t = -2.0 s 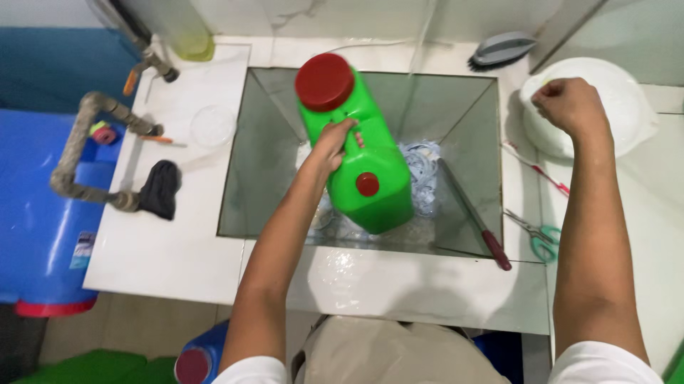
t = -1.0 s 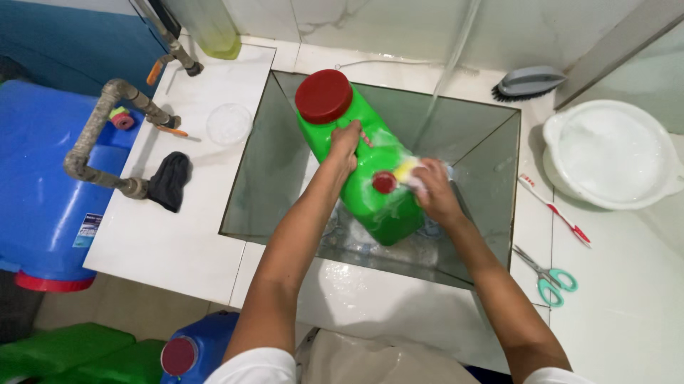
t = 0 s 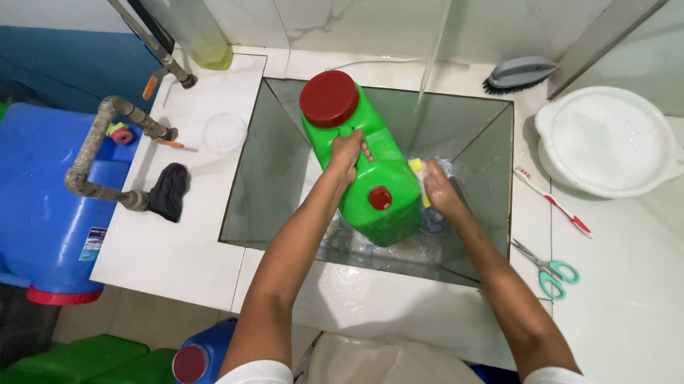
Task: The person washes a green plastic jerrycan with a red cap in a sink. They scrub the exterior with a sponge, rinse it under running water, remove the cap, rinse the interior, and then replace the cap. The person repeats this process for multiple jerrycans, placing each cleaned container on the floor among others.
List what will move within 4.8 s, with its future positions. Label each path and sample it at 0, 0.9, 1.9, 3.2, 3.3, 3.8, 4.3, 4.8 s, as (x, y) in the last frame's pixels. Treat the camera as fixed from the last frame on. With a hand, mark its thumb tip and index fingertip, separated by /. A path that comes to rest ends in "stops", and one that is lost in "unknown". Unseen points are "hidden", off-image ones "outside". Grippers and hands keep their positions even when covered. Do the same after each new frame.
green plastic jerrycan: (367, 171) (373, 170) (367, 162) (376, 171) (380, 176) (365, 184) (369, 194) (377, 192)
large red screw cap: (329, 98) (341, 97) (317, 100) (335, 101) (339, 106) (388, 120) (409, 190) (414, 177)
yellow sponge: (420, 181) (411, 153) (615, 158) (586, 147) stops
left hand: (368, 133)/(369, 141) (377, 134)/(380, 139) (367, 103)/(371, 106) (405, 126)/(403, 124) (407, 139)/(409, 140) (362, 148)/(350, 130) (366, 169)/(366, 159) (376, 158)/(376, 157)
right hand: (409, 169)/(406, 155) (412, 159)/(408, 156) (573, 113)/(571, 104) (413, 55)/(402, 62) (410, 53)/(403, 63) (398, 38)/(383, 46) (388, 184)/(388, 162) (391, 149)/(404, 149)

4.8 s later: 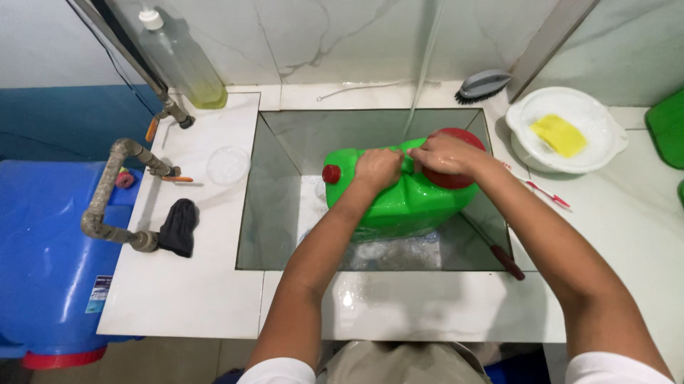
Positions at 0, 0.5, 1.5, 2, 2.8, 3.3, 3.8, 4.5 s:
green plastic jerrycan: (400, 192) (393, 194) (416, 199) (397, 187) (390, 182) (384, 174) (392, 176) (353, 134)
large red screw cap: (453, 159) (461, 117) (402, 107) (420, 109) (558, 239) stops
left hand: (396, 162)/(395, 161) (385, 175)/(383, 167) (413, 193)/(414, 169) (406, 153)/(396, 141) (391, 150)/(377, 141) (372, 131)/(368, 133) (400, 130)/(384, 147) (265, 186)/(276, 190)
right hand: (414, 148)/(422, 149) (456, 117)/(438, 94) (428, 91)/(418, 97) (421, 102)/(420, 83) (415, 94)/(406, 98) (408, 77)/(400, 87) (396, 140)/(400, 109) (364, 70)/(384, 21)

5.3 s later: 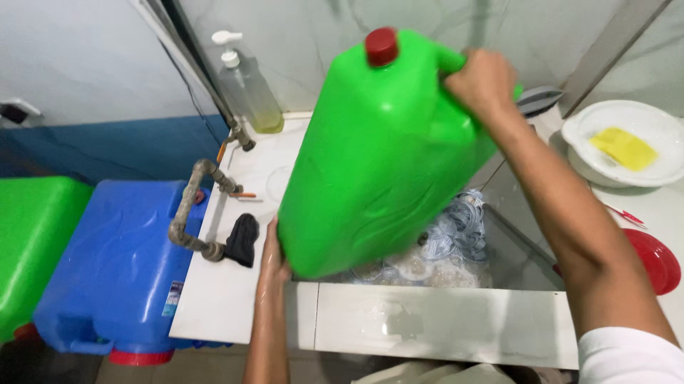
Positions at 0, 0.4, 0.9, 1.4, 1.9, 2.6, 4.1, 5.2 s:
green plastic jerrycan: (385, 155) (369, 119) (374, 124) (381, 126) (441, 133) (471, 145) (413, 111) (405, 203)
left hand: (272, 214)/(286, 213) (242, 190)/(257, 186) (247, 188)/(262, 186) (250, 184)/(265, 183) (249, 81)/(232, 72) (219, 150)/(215, 152) (340, 155)/(350, 153) (377, 197)/(373, 176)
right hand: (442, 71)/(459, 62) (459, 38)/(474, 39) (459, 47)/(475, 50) (458, 53)/(475, 62) (464, 153)/(446, 160) (454, 174)/(439, 177) (440, 171)/(426, 164) (537, 107)/(540, 95)

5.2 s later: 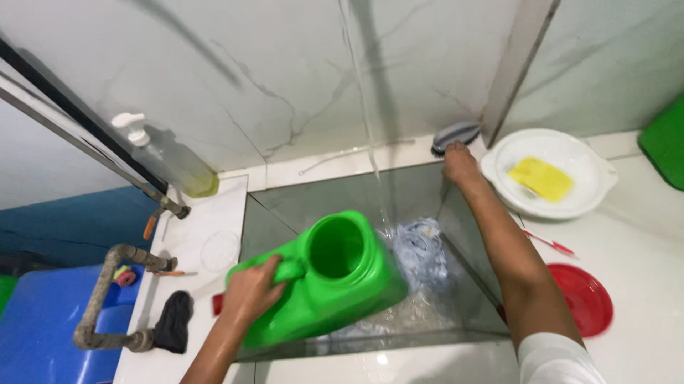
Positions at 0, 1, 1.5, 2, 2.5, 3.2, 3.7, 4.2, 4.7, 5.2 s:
green plastic jerrycan: (315, 286) (288, 265) (272, 269) (267, 258) (274, 252) (304, 269) (337, 284) (325, 291) (319, 307) (356, 298)
large red screw cap: (579, 300) (579, 300) (579, 300) (579, 300) (579, 300) (579, 300) (579, 300) (516, 264) (364, 192) (444, 192)
grey scrub brush: (455, 137) (392, 158) (395, 159) (394, 232) (408, 197) (426, 148) (451, 139) stops
left hand: (282, 285)/(277, 262) (184, 314)/(179, 295) (173, 320)/(167, 306) (177, 315)/(174, 300) (178, 315)/(173, 295) (219, 307)/(220, 291) (315, 283)/(311, 272) (304, 290)/(308, 275) (297, 307)/(296, 294) (357, 297)/(340, 279)
right hand: (448, 156)/(449, 143) (387, 159)/(373, 166) (391, 162)/(375, 172) (393, 192)/(378, 192) (368, 210)/(357, 217) (413, 145)/(415, 143) (449, 185)/(458, 185) (476, 287)/(483, 280) (360, 230)/(340, 218) (449, 174)/(446, 167)

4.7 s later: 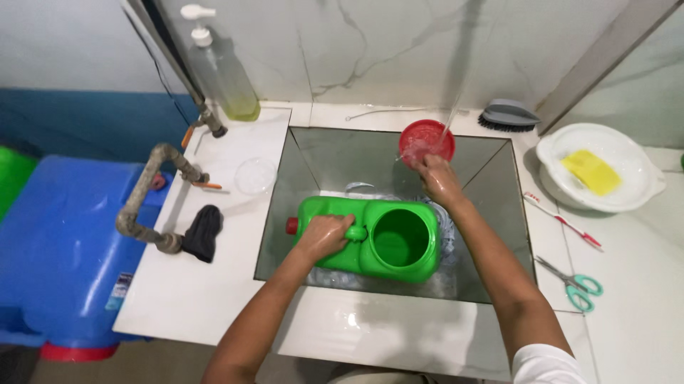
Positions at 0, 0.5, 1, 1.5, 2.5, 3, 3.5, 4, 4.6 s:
green plastic jerrycan: (367, 239) (407, 237) (431, 235) (433, 235) (106, 292) outside outside (79, 359) (88, 351)
large red screw cap: (426, 144) (506, 159) (480, 216) (488, 210) outside outside outside (68, 347) (70, 338)
left hand: (345, 235)/(347, 222) (409, 235)/(394, 217) (433, 226)/(432, 218) (433, 225)/(433, 220) outside outside outside outside outside
right hand: (421, 177)/(405, 161) (534, 137)/(527, 132) (472, 211)/(470, 182) (503, 185)/(531, 152) (338, 120)/(333, 107) outside outside (84, 368)/(86, 353) (94, 353)/(94, 339)

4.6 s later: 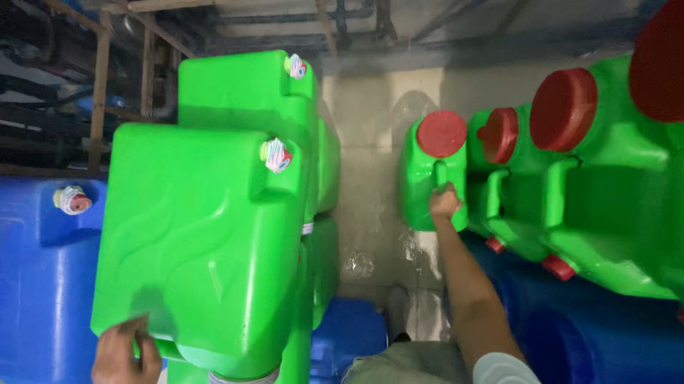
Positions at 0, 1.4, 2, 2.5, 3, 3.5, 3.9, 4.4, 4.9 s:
green jerrycan with sealed cap: (203, 247) hidden outside outside outside outside outside outside outside

